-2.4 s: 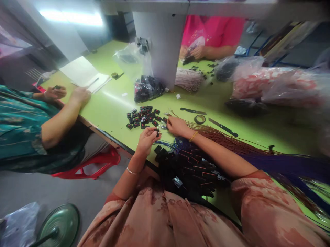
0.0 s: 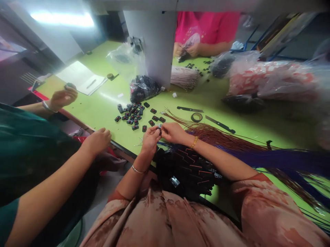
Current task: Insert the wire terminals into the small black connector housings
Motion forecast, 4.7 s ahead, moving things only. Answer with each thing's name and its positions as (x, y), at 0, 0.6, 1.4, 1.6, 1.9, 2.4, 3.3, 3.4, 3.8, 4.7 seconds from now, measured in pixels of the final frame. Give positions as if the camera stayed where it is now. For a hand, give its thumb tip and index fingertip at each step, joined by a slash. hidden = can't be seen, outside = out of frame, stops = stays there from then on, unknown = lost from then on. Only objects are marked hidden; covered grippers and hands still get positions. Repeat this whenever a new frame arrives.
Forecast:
brown wire with metal terminal: hidden (173, 114) (162, 119) (164, 125) (166, 127) (165, 128) hidden hidden hidden hidden
left hand: (160, 130)/(157, 128) (161, 129)/(159, 127) (161, 129)/(159, 127) (160, 129)/(159, 126) (160, 130)/(159, 126) (160, 130)/(159, 127) (180, 141)/(181, 136) (207, 163)/(207, 154) (157, 135)/(158, 132) (148, 129)/(148, 126)
right hand: (162, 133)/(164, 135) (175, 112)/(176, 114) (161, 117)/(162, 119) (165, 126)/(165, 127) (167, 129)/(167, 130) (166, 130)/(166, 130) (168, 119)/(169, 124) (163, 124)/(164, 128) (153, 137)/(154, 139) (155, 131)/(158, 134)

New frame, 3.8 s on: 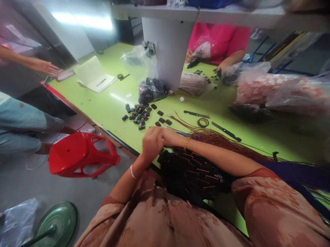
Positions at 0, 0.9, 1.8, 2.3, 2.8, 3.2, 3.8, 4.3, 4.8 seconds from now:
small black connector housing: (152, 129) (156, 131) (159, 131) (157, 136) (160, 133) (164, 131) stops
thin dark wire with metal terminal: hidden (161, 131) (162, 133) (164, 139) (166, 140) hidden hidden hidden hidden
blue wire with metal terminal: hidden hidden hidden (167, 128) (170, 128) (168, 130) (169, 131) (169, 131) (174, 132)
left hand: (165, 136)/(166, 133) (156, 130)/(155, 127) (160, 131)/(158, 128) (159, 135)/(157, 132) (160, 132)/(159, 129) (163, 131)/(162, 127) (167, 131)/(164, 128) stops
right hand: (160, 138)/(160, 140) (162, 132)/(165, 135) (162, 133)/(166, 137) (169, 128)/(169, 130) (172, 127)/(172, 127) (171, 133)/(171, 133) (170, 133)/(172, 135) (170, 135)/(170, 136) (177, 114)/(178, 116)

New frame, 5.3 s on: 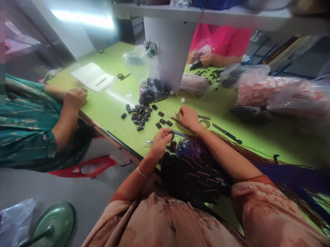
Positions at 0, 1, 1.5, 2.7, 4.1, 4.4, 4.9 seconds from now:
small black connector housing: (140, 128) (140, 128) (140, 128) (140, 128) (153, 134) stops
brown wire with metal terminal: (178, 115) (175, 132) (175, 134) hidden hidden hidden hidden
right hand: (180, 113)/(179, 114) (177, 135)/(177, 136) (176, 135)/(177, 136) (156, 144)/(158, 145) (161, 133)/(162, 135) (160, 134)/(163, 137) (160, 135)/(163, 139)

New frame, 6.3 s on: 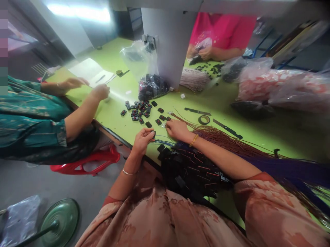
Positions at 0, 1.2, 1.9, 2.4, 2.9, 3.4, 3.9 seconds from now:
small black connector housing: (154, 135) (163, 129) (164, 128) (165, 129) (166, 127) stops
blue wire with metal terminal: (165, 126) (167, 128) (168, 128) (169, 128) (176, 127) hidden hidden
brown wire with metal terminal: hidden hidden hidden hidden (174, 112) (170, 121) (172, 127)
left hand: (156, 132)/(153, 130) (164, 127)/(163, 126) (166, 126)/(162, 126) (167, 126)/(163, 126) stops
right hand: (168, 128)/(168, 128) (170, 132)/(170, 132) (170, 131)/(170, 132) (169, 131)/(169, 132) (176, 113)/(176, 115) (172, 120)/(172, 122) (172, 129)/(173, 131)

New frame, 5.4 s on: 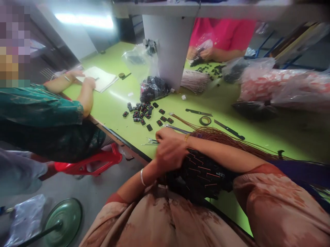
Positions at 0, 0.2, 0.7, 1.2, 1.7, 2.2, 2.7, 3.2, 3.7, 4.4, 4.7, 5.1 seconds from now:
small black connector housing: (150, 128) (147, 127) (142, 126) (145, 129) (150, 130) (153, 131) (155, 131) (157, 134) (159, 134) (163, 130) (163, 130) (166, 130)
thin dark wire with metal terminal: hidden (155, 140) (158, 135) (159, 130) (157, 130) (157, 132) (158, 131) (160, 136) (165, 141) hidden hidden hidden
left hand: (184, 152)/(186, 146) (154, 130)/(156, 127) (142, 121)/(143, 124) (145, 126)/(145, 123) (149, 127)/(149, 126) (153, 129)/(152, 128) (155, 128)/(152, 128) (158, 131)/(154, 132) (160, 131)/(157, 131) (163, 128)/(161, 127) (163, 128)/(162, 127) (166, 128)/(162, 128)
right hand: (158, 140)/(160, 142) (159, 140)/(160, 141) (162, 134)/(162, 137) (162, 130)/(161, 132) (158, 129)/(160, 131) (160, 133)/(161, 134) (160, 133)/(161, 134) (160, 135)/(162, 137) (173, 127)/(172, 128) (171, 131)/(171, 131) stops

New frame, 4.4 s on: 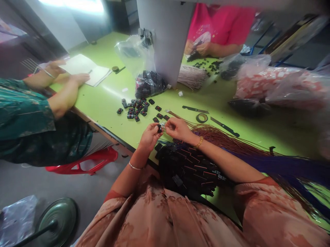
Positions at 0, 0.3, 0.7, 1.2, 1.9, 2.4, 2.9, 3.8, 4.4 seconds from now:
small black connector housing: (159, 128) (160, 128) (162, 128) (164, 128) (169, 125) hidden hidden (164, 129) (164, 130)
blue wire with metal terminal: (164, 126) (165, 127) (166, 127) (167, 127) (178, 128) hidden hidden hidden hidden
brown wire with metal terminal: hidden hidden hidden hidden (175, 113) (177, 112) (165, 112) (167, 126) (167, 128)
left hand: (159, 126)/(158, 125) (160, 126)/(158, 125) (163, 126)/(159, 126) (164, 125)/(161, 125) (167, 125)/(164, 123) (190, 146)/(198, 144) (191, 146)/(198, 145) (163, 127)/(162, 125) (164, 127)/(163, 125)
right hand: (167, 129)/(167, 129) (167, 130)/(167, 130) (167, 130)/(168, 131) (167, 129)/(168, 130) (178, 113)/(178, 114) (181, 113)/(180, 112) (168, 110)/(166, 112) (169, 129)/(170, 130) (168, 130)/(169, 132)

